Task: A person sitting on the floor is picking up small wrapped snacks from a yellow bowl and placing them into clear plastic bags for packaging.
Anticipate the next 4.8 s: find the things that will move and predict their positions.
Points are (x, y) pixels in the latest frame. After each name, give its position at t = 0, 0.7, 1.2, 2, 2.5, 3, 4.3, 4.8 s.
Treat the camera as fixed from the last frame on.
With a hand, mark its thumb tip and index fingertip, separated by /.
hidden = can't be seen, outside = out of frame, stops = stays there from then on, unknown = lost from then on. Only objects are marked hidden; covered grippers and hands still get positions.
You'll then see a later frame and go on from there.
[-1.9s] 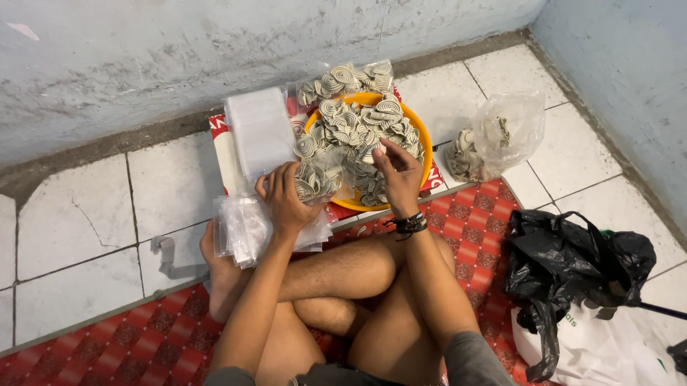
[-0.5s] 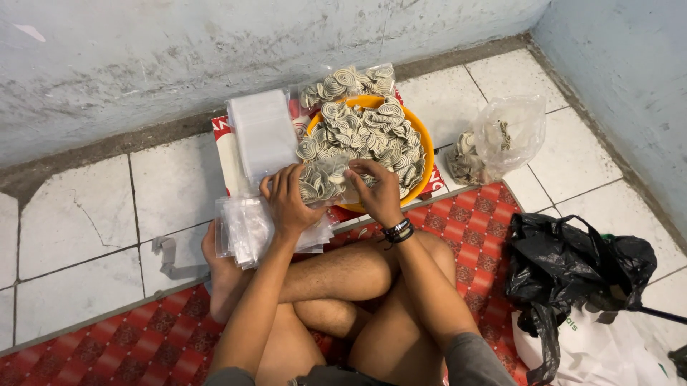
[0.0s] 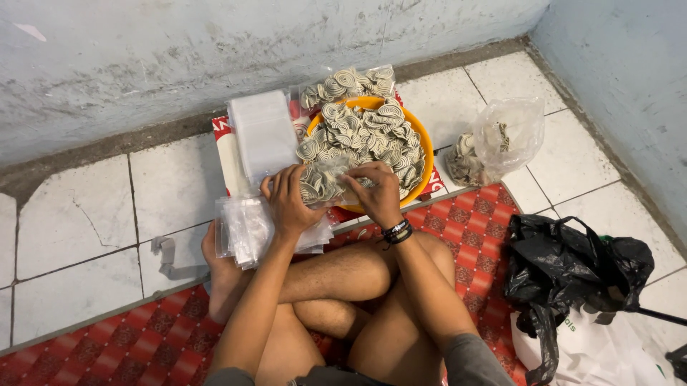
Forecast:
right hand: (344, 179)/(349, 176) (342, 174)/(339, 177) (361, 189)/(358, 173) (361, 182)/(363, 182) (361, 189)/(366, 182) (365, 183)/(366, 181) (363, 180)/(362, 181) (364, 189)/(366, 179)

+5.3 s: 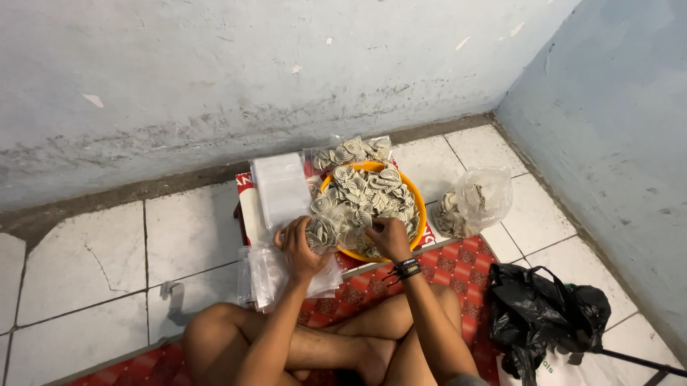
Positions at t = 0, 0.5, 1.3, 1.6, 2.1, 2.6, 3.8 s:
clear plastic bag of spiral snacks: (327, 232) (330, 232) (325, 230) (325, 231) (329, 234) (334, 229) (342, 245)
left hand: (342, 248)/(312, 217) (344, 250)/(315, 218) (343, 245)/(313, 216) (344, 245)/(313, 215) (343, 243)/(314, 217) (348, 246)/(322, 214) (355, 232)/(342, 207)
right hand: (368, 229)/(371, 227) (357, 224)/(358, 219) (362, 209)/(353, 209) (360, 216)/(357, 216) (361, 220)/(356, 219) (362, 214)/(355, 216) (357, 236)/(360, 205)

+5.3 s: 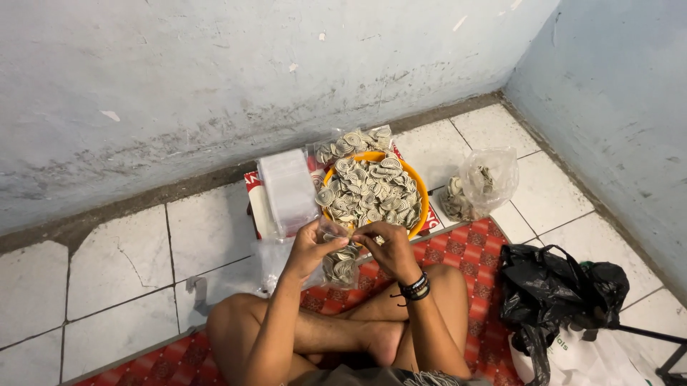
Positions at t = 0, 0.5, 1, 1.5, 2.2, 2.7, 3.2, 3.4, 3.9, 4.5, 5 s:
left hand: (351, 244)/(341, 234) (345, 243)/(328, 239) (350, 254)/(340, 238) (344, 249)/(340, 240) (337, 258)/(334, 246) (339, 262)/(340, 255) (335, 257)/(331, 250) (339, 252)/(334, 249) (348, 256)/(342, 255) (352, 255)/(346, 250) (345, 253)/(345, 252)
right hand: (355, 238)/(355, 236) (354, 248)/(361, 228) (358, 249)/(357, 236) (353, 246)/(353, 238) (353, 247)/(355, 240) (350, 262)/(349, 246) (362, 259)/(360, 254) (358, 260)/(361, 255) (354, 264)/(359, 268) (346, 264)/(347, 264) (344, 265)/(348, 265)

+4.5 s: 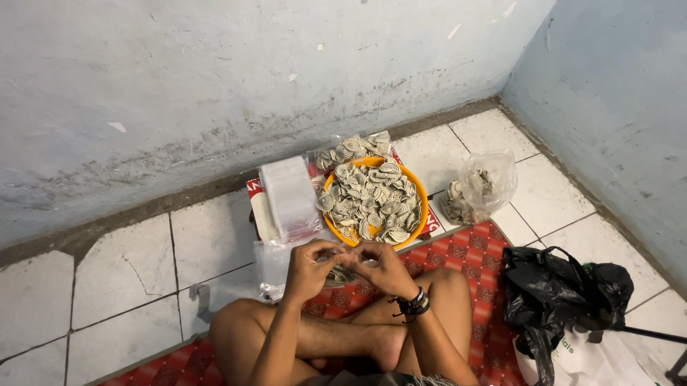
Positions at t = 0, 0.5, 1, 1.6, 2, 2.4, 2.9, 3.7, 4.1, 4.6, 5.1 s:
left hand: (353, 258)/(347, 253) (346, 256)/(346, 256) (341, 253)/(340, 249) (347, 258)/(348, 255) (350, 261)/(349, 258) (342, 254)/(342, 251) (347, 258)/(347, 253) (342, 252)/(341, 251) (335, 247)/(333, 245) (349, 253)/(347, 251) (350, 265)/(338, 255)
right hand: (347, 267)/(348, 267) (346, 268)/(349, 268) (348, 266)/(354, 267) (343, 272)/(352, 279) (344, 270)/(353, 274) (348, 274)/(355, 276) (348, 272)/(356, 275) (350, 277)/(353, 278) (357, 280)/(364, 283) (353, 271)/(356, 274) (356, 263)/(358, 267)

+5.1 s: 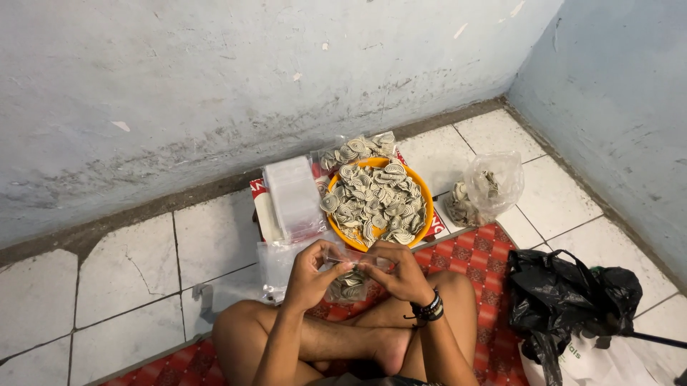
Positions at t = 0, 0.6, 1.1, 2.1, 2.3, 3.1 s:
clear plastic bag of spiral snacks: (350, 280) (353, 280) (348, 286) (360, 284) (365, 289) (370, 280)
left hand: (355, 267)/(343, 257) (353, 262)/(345, 254) (354, 267)/(346, 260) (357, 278)/(350, 273) (359, 272)/(352, 272) (365, 289)/(362, 284)
right hand: (361, 265)/(363, 269) (361, 267)/(368, 270) (357, 271)/(367, 275) (372, 283)/(376, 282) (376, 273)/(377, 260) (367, 267)/(362, 248)

